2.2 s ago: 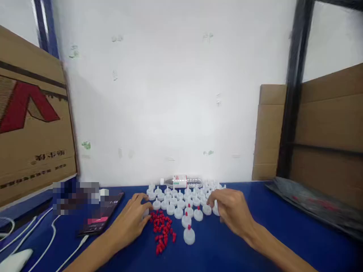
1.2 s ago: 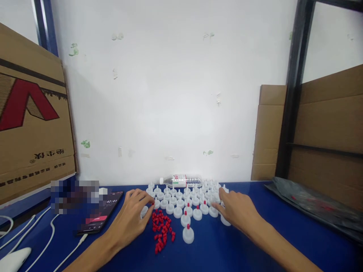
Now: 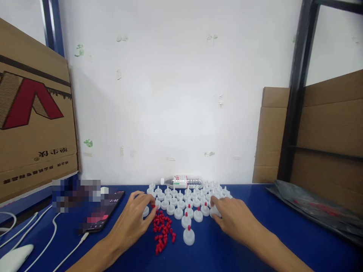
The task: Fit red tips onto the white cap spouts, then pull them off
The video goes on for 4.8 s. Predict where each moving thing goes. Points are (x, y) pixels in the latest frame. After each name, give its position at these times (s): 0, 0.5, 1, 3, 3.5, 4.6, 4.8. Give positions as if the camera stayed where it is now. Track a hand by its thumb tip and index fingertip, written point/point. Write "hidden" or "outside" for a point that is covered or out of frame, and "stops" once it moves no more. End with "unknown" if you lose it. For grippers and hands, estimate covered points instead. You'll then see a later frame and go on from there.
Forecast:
white spout cap: (216, 212) (194, 206) (189, 224) (184, 253) hidden hidden hidden
left hand: (155, 205)/(155, 208) (166, 215)/(172, 214) (163, 223)/(179, 220) (178, 252)/(171, 260) (146, 194)/(152, 191) (151, 205)/(153, 209) (151, 204)/(155, 205)
right hand: (218, 213)/(214, 207) (195, 211)/(190, 200) (189, 230)/(182, 216) (182, 270)/(176, 232) (193, 221)/(184, 213) (207, 198)/(197, 196) (207, 201)/(196, 199)

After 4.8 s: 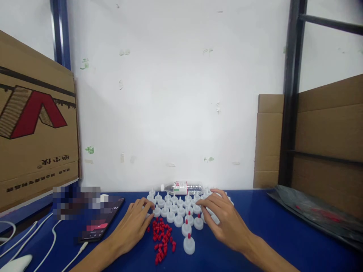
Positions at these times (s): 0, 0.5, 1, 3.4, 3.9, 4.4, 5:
white spout cap: hidden hidden (178, 242) hidden hidden (180, 238) (151, 219)
left hand: (151, 211)/(155, 212) (153, 213)/(161, 206) (174, 234)/(175, 241) unknown
right hand: (206, 208)/(195, 206) (201, 218)/(191, 217) outside/(169, 244) unknown

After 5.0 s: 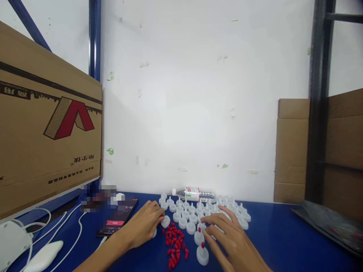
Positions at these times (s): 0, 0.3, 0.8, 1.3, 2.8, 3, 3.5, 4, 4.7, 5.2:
white spout cap: (165, 221) (162, 216) (162, 214) (157, 210) hidden hidden hidden (164, 215) stops
white spout cap: hidden hidden hidden hidden (230, 229) (229, 225) (205, 234) (204, 247) (202, 259) (164, 220)
left hand: (161, 216)/(161, 225) (158, 210)/(159, 218) (158, 208)/(163, 213) (146, 211)/(160, 210) (159, 219)/(162, 225) (163, 215)/(166, 218) (185, 236)/(196, 230) (189, 246)/(201, 245) (192, 261)/outside (160, 213)/(162, 221)
right hand: (212, 232)/(206, 237) (212, 230)/(206, 234) (214, 227)/(206, 231) (213, 229)/(207, 235) (230, 223)/(232, 225) (232, 216)/(234, 222) (206, 238)/(199, 232) (199, 260)/(197, 237) outside/(192, 244) (225, 205)/(229, 212)

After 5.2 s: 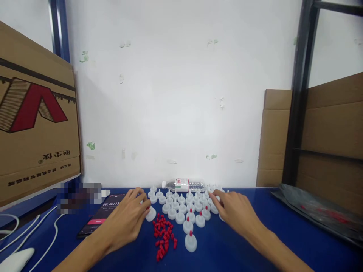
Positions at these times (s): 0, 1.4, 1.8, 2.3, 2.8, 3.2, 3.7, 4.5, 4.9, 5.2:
white spout cap: (150, 215) hidden (139, 223) stops
white spout cap: hidden (189, 235) (189, 241) (178, 216) (154, 211) (151, 214) hidden hidden (150, 214) (150, 214)
white spout cap: hidden hidden hidden hidden hidden hidden (221, 206) (197, 215) (186, 235) (186, 227)
small red tip: hidden hidden (177, 238) (169, 216) (156, 211) (148, 209) hidden hidden (150, 208) (150, 208)
left hand: (147, 208)/(149, 216) (172, 233)/(177, 234) (177, 240)/(181, 239) (166, 216)/(174, 216) (151, 206)/(152, 212) (147, 209)/(149, 212) (154, 213)/(161, 213) (158, 208)/(161, 210) (178, 229)/(178, 237) (178, 227)/(176, 232)
right hand: (213, 194)/(216, 201) (185, 246)/(181, 226) (184, 259)/(180, 230) (192, 223)/(188, 205) (212, 196)/(212, 194) (218, 205)/(216, 204) (222, 206)/(222, 210) (200, 218)/(192, 211) (190, 247)/(185, 239) (191, 238)/(191, 236)

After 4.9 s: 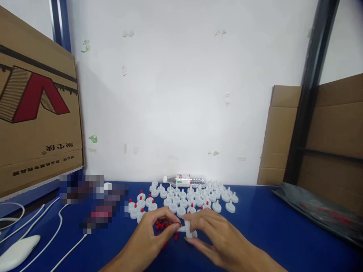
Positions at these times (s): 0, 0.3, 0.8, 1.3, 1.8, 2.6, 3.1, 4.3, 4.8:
white spout cap: (188, 229) (189, 221) (187, 222) (188, 221) (186, 223) (188, 232) (156, 201) hidden (160, 204)
small red tip: hidden (179, 224) (177, 223) (180, 224) (178, 224) (178, 232) hidden hidden (160, 198)
left hand: (181, 223)/(180, 230) (180, 221)/(178, 225) (181, 219)/(178, 222) (182, 221)/(180, 226) (175, 222)/(178, 225) (176, 232)/(184, 241) (151, 197)/(156, 200) (159, 206)/(164, 207) (160, 207)/(164, 212)
right hand: (192, 240)/(187, 233) (194, 231)/(194, 230) (193, 234)/(192, 232) (195, 232)/(189, 228) (193, 234)/(187, 228) (193, 243)/(186, 237) (213, 191)/(208, 192) (227, 195)/(225, 195) (219, 190)/(216, 190)

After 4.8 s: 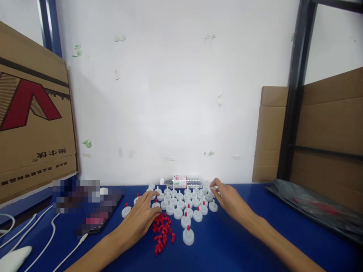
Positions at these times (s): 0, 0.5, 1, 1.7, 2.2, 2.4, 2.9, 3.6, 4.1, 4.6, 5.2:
white spout cap: (214, 190) (202, 195) (197, 203) (195, 214) (187, 231) (187, 229) (186, 230) (188, 239) (169, 203) (145, 230) (143, 235)
small red tip: hidden hidden hidden (166, 214) (175, 231) (177, 229) hidden hidden hidden hidden hidden
left hand: (156, 210)/(160, 215) (157, 211)/(160, 216) (157, 213)/(161, 217) (161, 214)/(166, 213) (173, 229)/(179, 230) (170, 229)/(177, 229) (170, 233)/(178, 233) (177, 240)/(183, 249) (161, 206)/(165, 212) (150, 212)/(141, 224) (153, 221)/(154, 224)
right hand: (213, 189)/(211, 189) (202, 199)/(198, 188) (196, 209)/(194, 196) (190, 226)/(192, 210) (184, 242)/(182, 225) (185, 237)/(182, 223) (182, 242)/(177, 231) (186, 250)/(183, 227) (200, 204)/(191, 193) (226, 193)/(231, 197) (225, 200)/(228, 197)

